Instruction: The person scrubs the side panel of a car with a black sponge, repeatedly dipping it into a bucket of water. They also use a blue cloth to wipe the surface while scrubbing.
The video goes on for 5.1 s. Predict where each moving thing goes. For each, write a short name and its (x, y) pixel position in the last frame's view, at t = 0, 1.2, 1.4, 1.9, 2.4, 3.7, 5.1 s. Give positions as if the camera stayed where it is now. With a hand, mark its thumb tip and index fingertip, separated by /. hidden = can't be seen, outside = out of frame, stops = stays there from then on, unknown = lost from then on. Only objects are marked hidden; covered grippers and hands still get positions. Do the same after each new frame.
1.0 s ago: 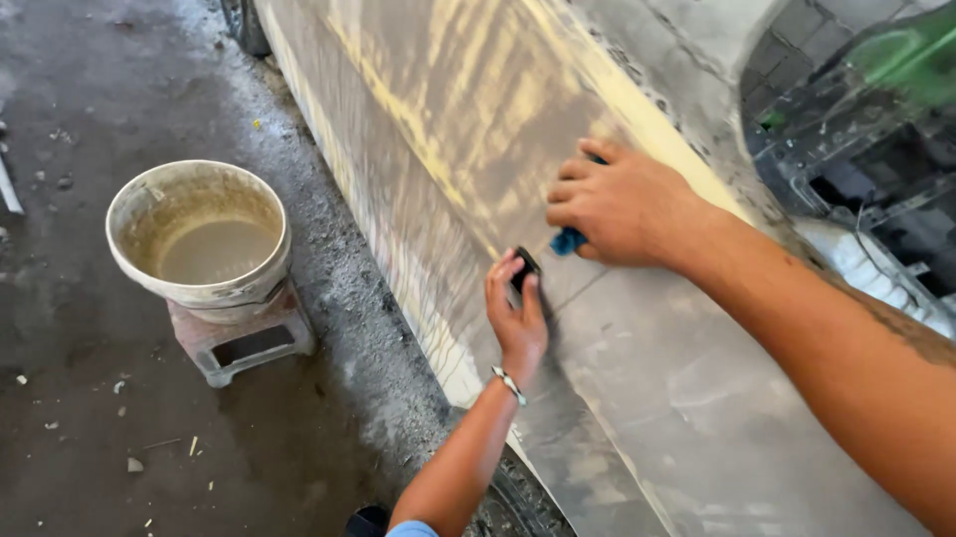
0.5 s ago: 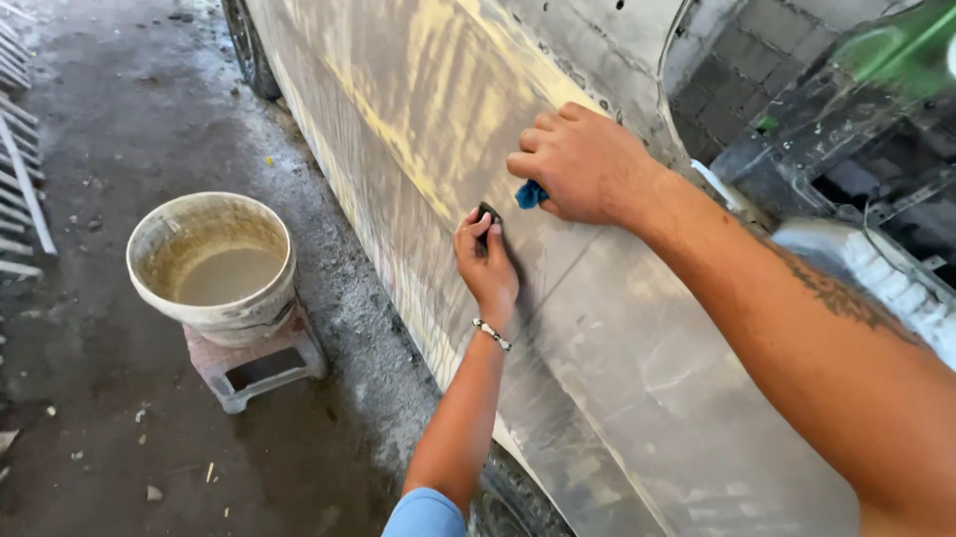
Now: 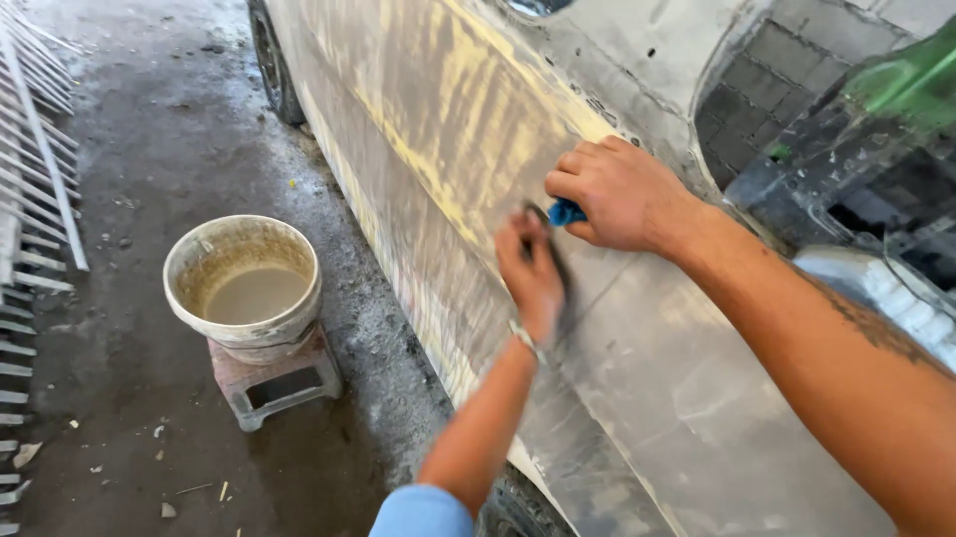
black sanding sponge: (535, 231) (546, 242) (544, 236) (545, 266) (533, 252) (530, 255) (523, 256)
blue cloth: (563, 213) (561, 251) (560, 247) (560, 259) (561, 237) (555, 240) (552, 245)
left hand: (538, 233)/(535, 222) (509, 150)/(480, 111) (500, 124)/(465, 94) (549, 179)/(520, 124) (568, 186)/(537, 133) (486, 96)/(458, 61) (556, 311)/(514, 273)
right hand: (572, 229)/(570, 200) (577, 235)/(568, 232) (576, 241)/(567, 230) (578, 268)/(559, 247) (561, 267)/(554, 239) (554, 270)/(553, 241) (546, 272)/(540, 242)

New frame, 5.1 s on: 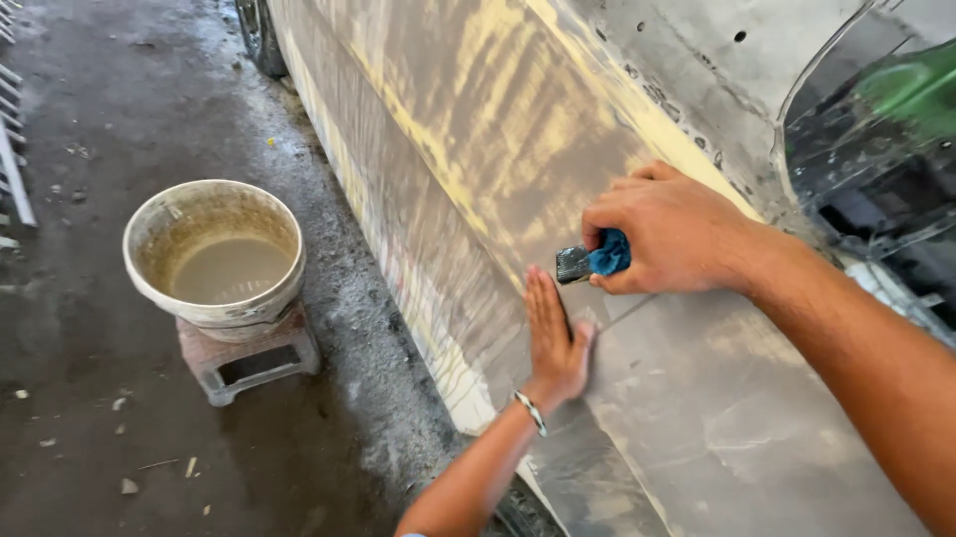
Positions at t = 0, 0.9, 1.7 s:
black sanding sponge: (572, 264) (562, 196) (568, 197)
blue cloth: (609, 254) (593, 217) (576, 215)
left hand: (587, 322)/(540, 274) (685, 357)/(623, 272) (656, 358)/(603, 266)
right hand: (600, 285)/(595, 249) (595, 227)/(594, 189) (583, 198)/(585, 182)

